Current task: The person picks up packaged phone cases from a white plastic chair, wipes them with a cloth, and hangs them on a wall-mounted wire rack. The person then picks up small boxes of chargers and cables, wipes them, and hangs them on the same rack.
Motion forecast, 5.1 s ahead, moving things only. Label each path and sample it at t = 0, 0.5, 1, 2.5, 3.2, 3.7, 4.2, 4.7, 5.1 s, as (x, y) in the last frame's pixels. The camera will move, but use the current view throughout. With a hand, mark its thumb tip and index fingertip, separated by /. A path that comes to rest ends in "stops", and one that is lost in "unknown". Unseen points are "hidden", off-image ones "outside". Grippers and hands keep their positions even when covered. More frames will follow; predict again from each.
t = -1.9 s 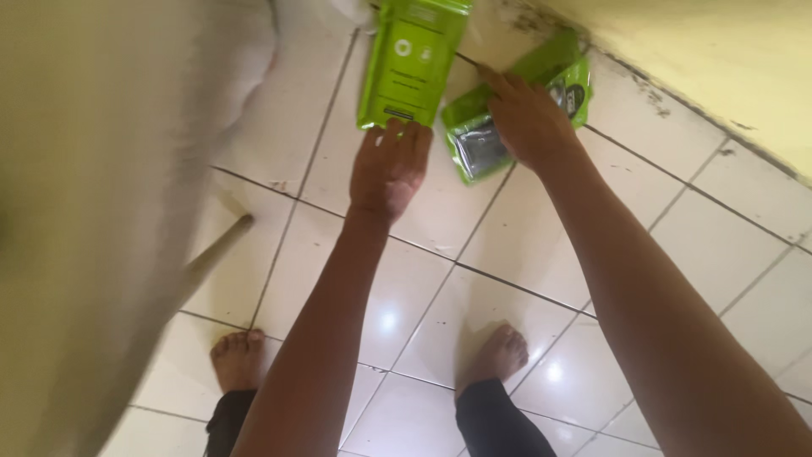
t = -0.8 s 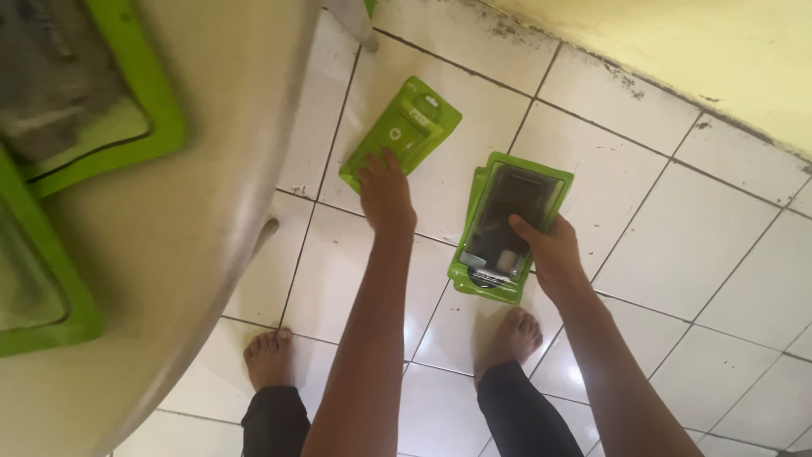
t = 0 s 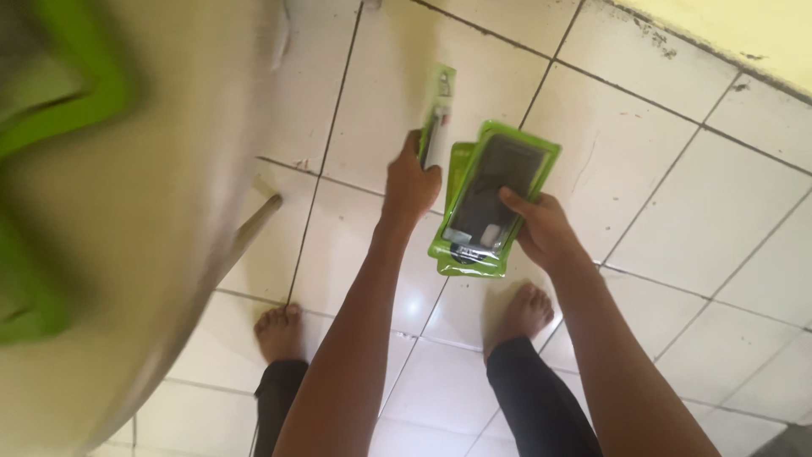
green package with black-rimmed clear phone case: (435, 121) (283, 252) hidden hidden hidden hidden hidden hidden hidden
green packages with black phone cases: (492, 201) (300, 366) outside hidden hidden hidden hidden hidden hidden
green package with pink phone case: hidden hidden hidden (393, 8) outside outside outside stops
left hand: (433, 172)/(426, 133) (334, 316)/(251, 184) outside (422, 125)/(368, 81) outside/(1, 244) outside outside unknown
right hand: (505, 192)/(498, 188) (387, 267)/(426, 192) outside (459, 16)/(462, 16) (114, 367)/(138, 270) outside (257, 437)/(264, 412) outside outside/(292, 400)

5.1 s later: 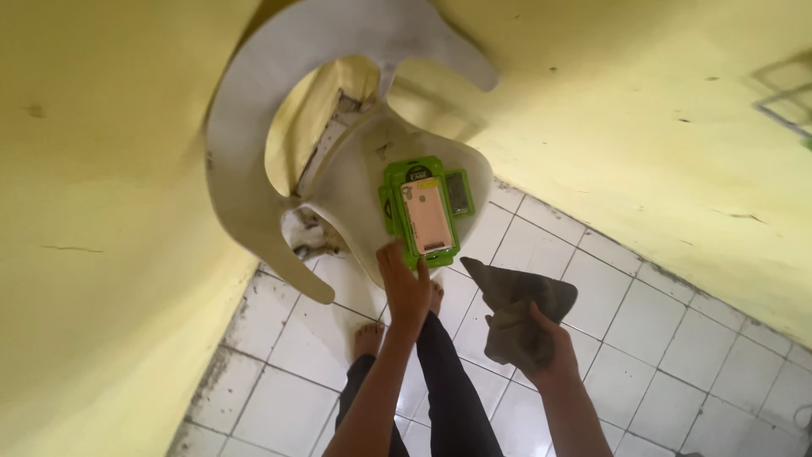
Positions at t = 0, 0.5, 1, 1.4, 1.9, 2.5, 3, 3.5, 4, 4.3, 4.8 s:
green package with pink phone case: (426, 213) (418, 218) (404, 215) (432, 263) (553, 320) (599, 262) (682, 406) (686, 378) (613, 385) (604, 431) (485, 310)
dark gray-brown cloth: (520, 311) (526, 307) (520, 299) (561, 277) outside outside hidden outside outside outside outside
left hand: (423, 258)/(402, 238) (421, 239)/(390, 231) (404, 236)/(379, 230) (436, 307)/(404, 257) (522, 357)/(562, 312) (564, 277)/(623, 229) (709, 451)/(642, 294) (709, 452)/(636, 294) (610, 413)/(599, 357) (565, 446)/(597, 415) (434, 324)/(475, 300)
right hand: (536, 305)/(511, 297) (534, 300)/(511, 310) (526, 289)/(503, 287) (547, 278)/(543, 254) outside/(715, 384) outside/(677, 433) outside outside/(739, 320) outside outside outside

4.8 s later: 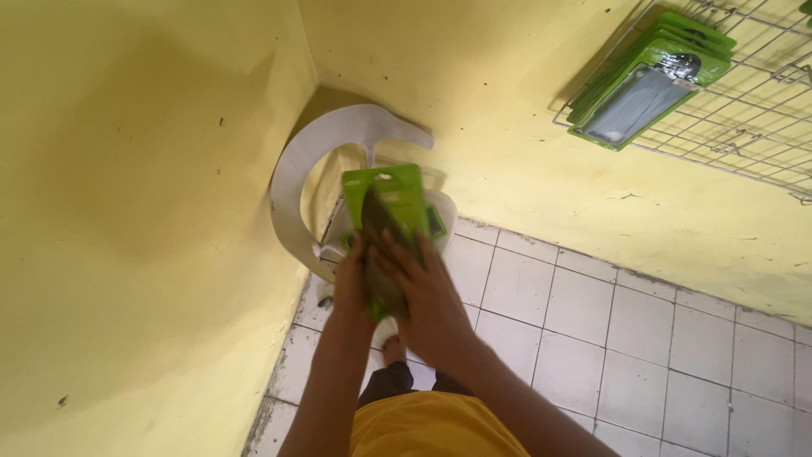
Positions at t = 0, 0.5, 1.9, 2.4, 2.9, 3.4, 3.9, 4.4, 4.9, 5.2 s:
green package with pink phone case: (387, 235) (403, 220) (395, 298) (525, 235) (584, 119) (586, 112) (587, 103) (455, 254) stops
dark gray-brown cloth: (384, 254) (428, 268) (396, 235) stops
left hand: (354, 238)/(382, 231) (352, 226)/(388, 211) (389, 298)/(385, 291) (515, 235)/(509, 216) (582, 77)/(576, 69) (582, 74)/(568, 55) (581, 77)/(566, 53) (539, 136)/(529, 126) (462, 237)/(456, 232) (449, 275)/(445, 267)
right hand: (389, 309)/(366, 248) (436, 292)/(441, 255) (437, 269)/(434, 263) (561, 220)/(559, 219) (625, 98)/(629, 104) (617, 92)/(638, 91) (615, 95)/(639, 89) (599, 152)/(611, 146) (511, 244)/(515, 239) (477, 269)/(480, 266)

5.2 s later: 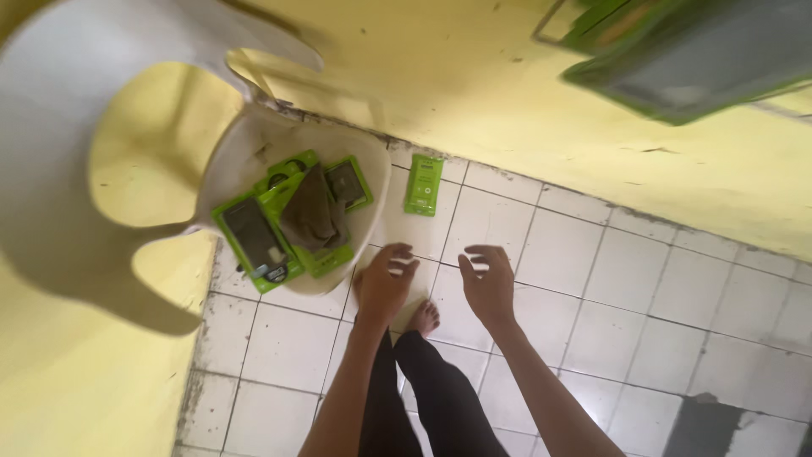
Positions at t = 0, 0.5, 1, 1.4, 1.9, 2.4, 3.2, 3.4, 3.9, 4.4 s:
green package with pink phone case: (424, 185) (424, 185) (440, 211) (431, 243) (322, 302) (306, 326) (357, 352) (346, 349) (400, 443) (388, 430)
dark gray-brown cloth: (313, 212) (313, 212) (313, 212) (313, 212) (313, 212) (319, 231) outside outside outside outside
left hand: (417, 267)/(411, 253) (426, 223)/(415, 212) (427, 220)/(417, 211) (405, 228)/(427, 234) (314, 315)/(313, 288) (289, 341)/(300, 316) (297, 401)/(339, 365) (290, 402)/(335, 361) outside/(367, 419) outside/(365, 438)
right hand: (462, 259)/(468, 253) (447, 221)/(454, 217) (437, 222)/(444, 216) (446, 242)/(439, 234) (371, 254)/(377, 223) (363, 226)/(358, 205) outside outside outside outside

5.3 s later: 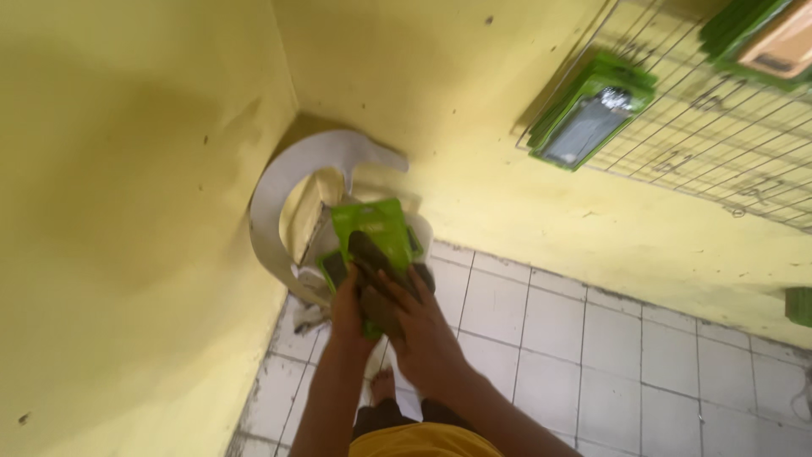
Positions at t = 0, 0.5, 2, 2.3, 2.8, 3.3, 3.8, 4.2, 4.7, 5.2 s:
green package with black-rimmed clear phone case: (364, 267) (364, 267) (364, 267) (364, 267) (364, 267) (364, 267) (364, 267) (348, 254) (334, 266) (297, 272)
green package with pink phone case: (374, 254) (346, 297) (655, 202) (653, 182) (633, 173) (650, 152) stops
dark gray-brown cloth: (378, 286) (395, 280) (354, 234) stops
left hand: (350, 267)/(374, 255) (326, 292)/(347, 294) (623, 230)/(633, 182) (624, 205)/(644, 152) (624, 197)/(635, 141) (528, 284)/(514, 243) (345, 309)/(331, 292) (333, 314)/(332, 304) (338, 293)/(309, 266) (312, 281)/(314, 279)
right hand: (396, 334)/(371, 288) (397, 295)/(396, 283) (689, 207)/(666, 204) (692, 174)/(669, 166) (663, 166)/(648, 179) (565, 272)/(569, 263) (378, 299)/(381, 283) (366, 290)/(353, 276) (374, 261)/(363, 257) (355, 269)/(348, 268)

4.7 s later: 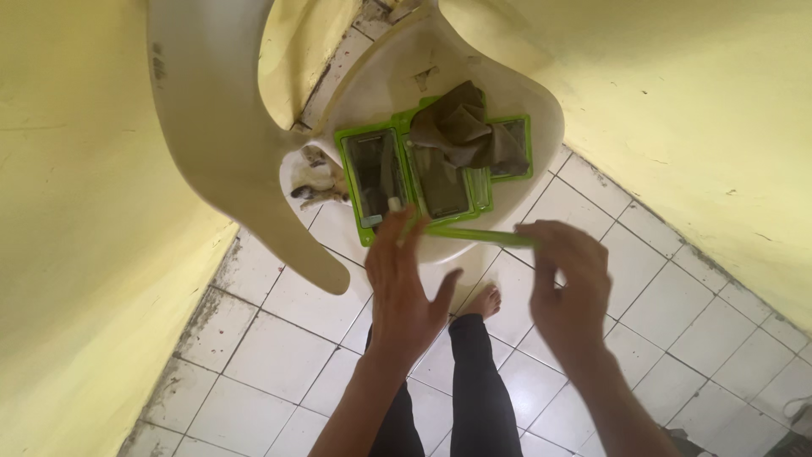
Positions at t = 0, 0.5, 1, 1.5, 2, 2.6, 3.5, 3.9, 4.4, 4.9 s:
green package with black-rimmed clear phone case: (467, 235) (386, 214) (404, 260) (417, 292) (633, 359) (716, 440) (607, 336) (625, 351) (639, 439) (573, 450)
dark gray-brown cloth: (457, 127) (457, 127) (469, 112) (584, 276) outside outside outside (766, 436) outside (667, 418)
left hand: (453, 277)/(421, 225) (405, 233)/(405, 226) (416, 277)/(417, 276) (427, 309)/(425, 295) (648, 428)/(653, 372) outside/(764, 410) (595, 340)/(673, 320) (635, 332)/(608, 303) (665, 439)/(675, 396) (599, 421)/(636, 377)
right hand: (539, 243)/(521, 230) (477, 230)/(460, 220) (480, 147)/(498, 113) (609, 272)/(620, 246) outside outside outside outside/(785, 432) outside outside/(707, 455)

